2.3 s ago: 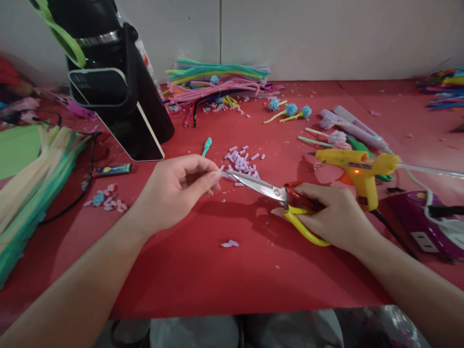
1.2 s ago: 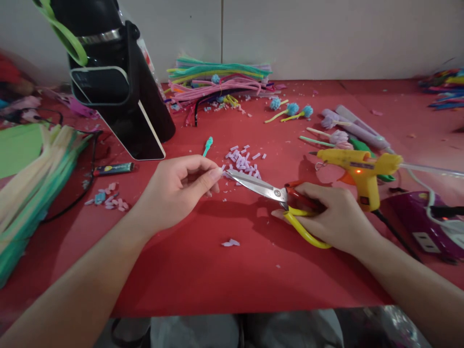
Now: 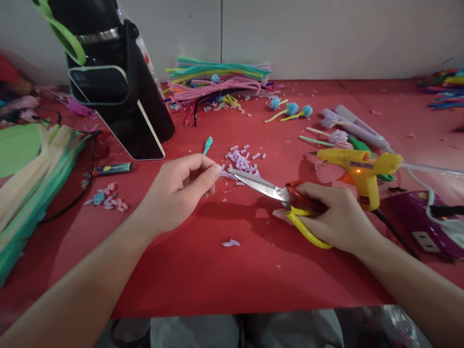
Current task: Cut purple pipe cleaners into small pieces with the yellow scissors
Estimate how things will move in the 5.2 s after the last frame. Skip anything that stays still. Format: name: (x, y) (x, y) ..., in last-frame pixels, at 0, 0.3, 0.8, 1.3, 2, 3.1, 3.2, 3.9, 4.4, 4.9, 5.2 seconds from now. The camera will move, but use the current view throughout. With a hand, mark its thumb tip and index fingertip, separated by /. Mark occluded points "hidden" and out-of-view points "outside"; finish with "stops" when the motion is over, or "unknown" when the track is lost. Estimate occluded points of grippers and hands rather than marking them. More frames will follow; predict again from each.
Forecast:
left hand: (221, 169)/(215, 187) (223, 169)/(218, 184) (223, 169)/(217, 186) (219, 167)/(213, 187) (222, 169)/(214, 191) (222, 169)/(215, 189) (222, 170)/(216, 188) (223, 171)/(216, 186) (222, 172)/(218, 183) (219, 175)/(219, 179) (219, 176)/(220, 179)

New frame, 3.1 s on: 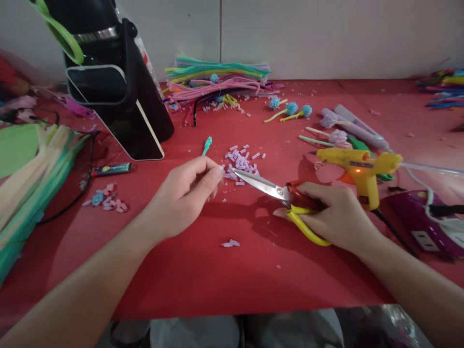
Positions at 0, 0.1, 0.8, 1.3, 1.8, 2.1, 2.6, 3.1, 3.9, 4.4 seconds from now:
left hand: (222, 169)/(215, 189) (222, 170)/(216, 188) (223, 171)/(216, 186) (222, 172)/(218, 183) (219, 175)/(219, 180) stops

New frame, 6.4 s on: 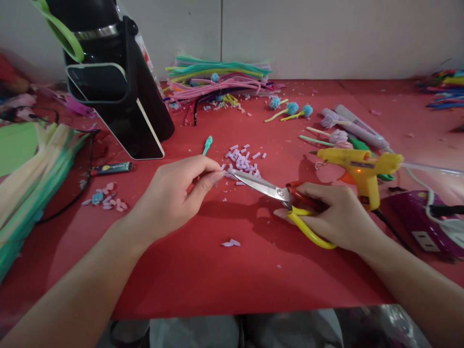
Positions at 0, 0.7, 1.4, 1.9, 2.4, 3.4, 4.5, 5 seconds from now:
scissors with yellow and red handles: (286, 195) (287, 194) (286, 194) (285, 195) (288, 191) (287, 185) stops
small purple pipe cleaner piece: (223, 168) (222, 167) (222, 167) (223, 167) (234, 227) (229, 237) stops
left hand: (217, 176)/(218, 181) (215, 173)/(212, 187) (217, 172)/(212, 189) (218, 174)/(214, 188) (229, 223)/(229, 234) (238, 181)/(237, 185) (213, 160)/(224, 160) (219, 164)/(218, 166)
right hand: (274, 213)/(300, 211) (275, 215)/(301, 210) (274, 215)/(299, 211) (273, 213)/(300, 211) (275, 211)/(306, 209) (275, 203)/(305, 204) stops

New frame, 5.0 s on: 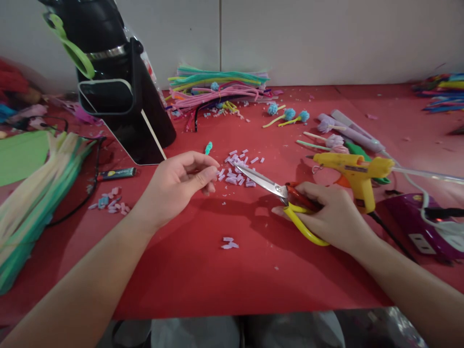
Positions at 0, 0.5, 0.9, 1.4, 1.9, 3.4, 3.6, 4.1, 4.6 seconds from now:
left hand: (218, 170)/(217, 172) (220, 179)/(220, 171) (218, 175)/(217, 186) (216, 171)/(205, 190) (219, 174)/(217, 192) stops
right hand: (272, 210)/(303, 211) (272, 210)/(300, 210) (272, 212)/(299, 211) (272, 214)/(294, 209) stops

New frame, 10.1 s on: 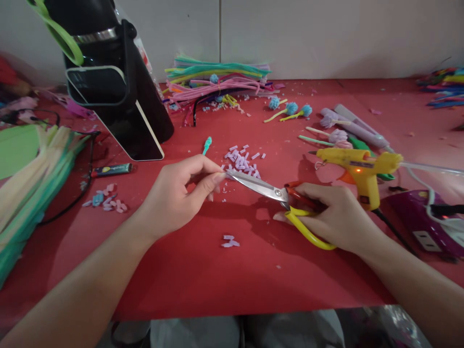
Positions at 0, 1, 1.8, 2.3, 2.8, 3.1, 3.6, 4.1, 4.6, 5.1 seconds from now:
left hand: (222, 176)/(220, 184) (221, 177)/(222, 183) (220, 177)/(220, 183) (221, 175)/(220, 188) (221, 174)/(218, 192) (220, 173)/(218, 190) (220, 173)/(216, 192) stops

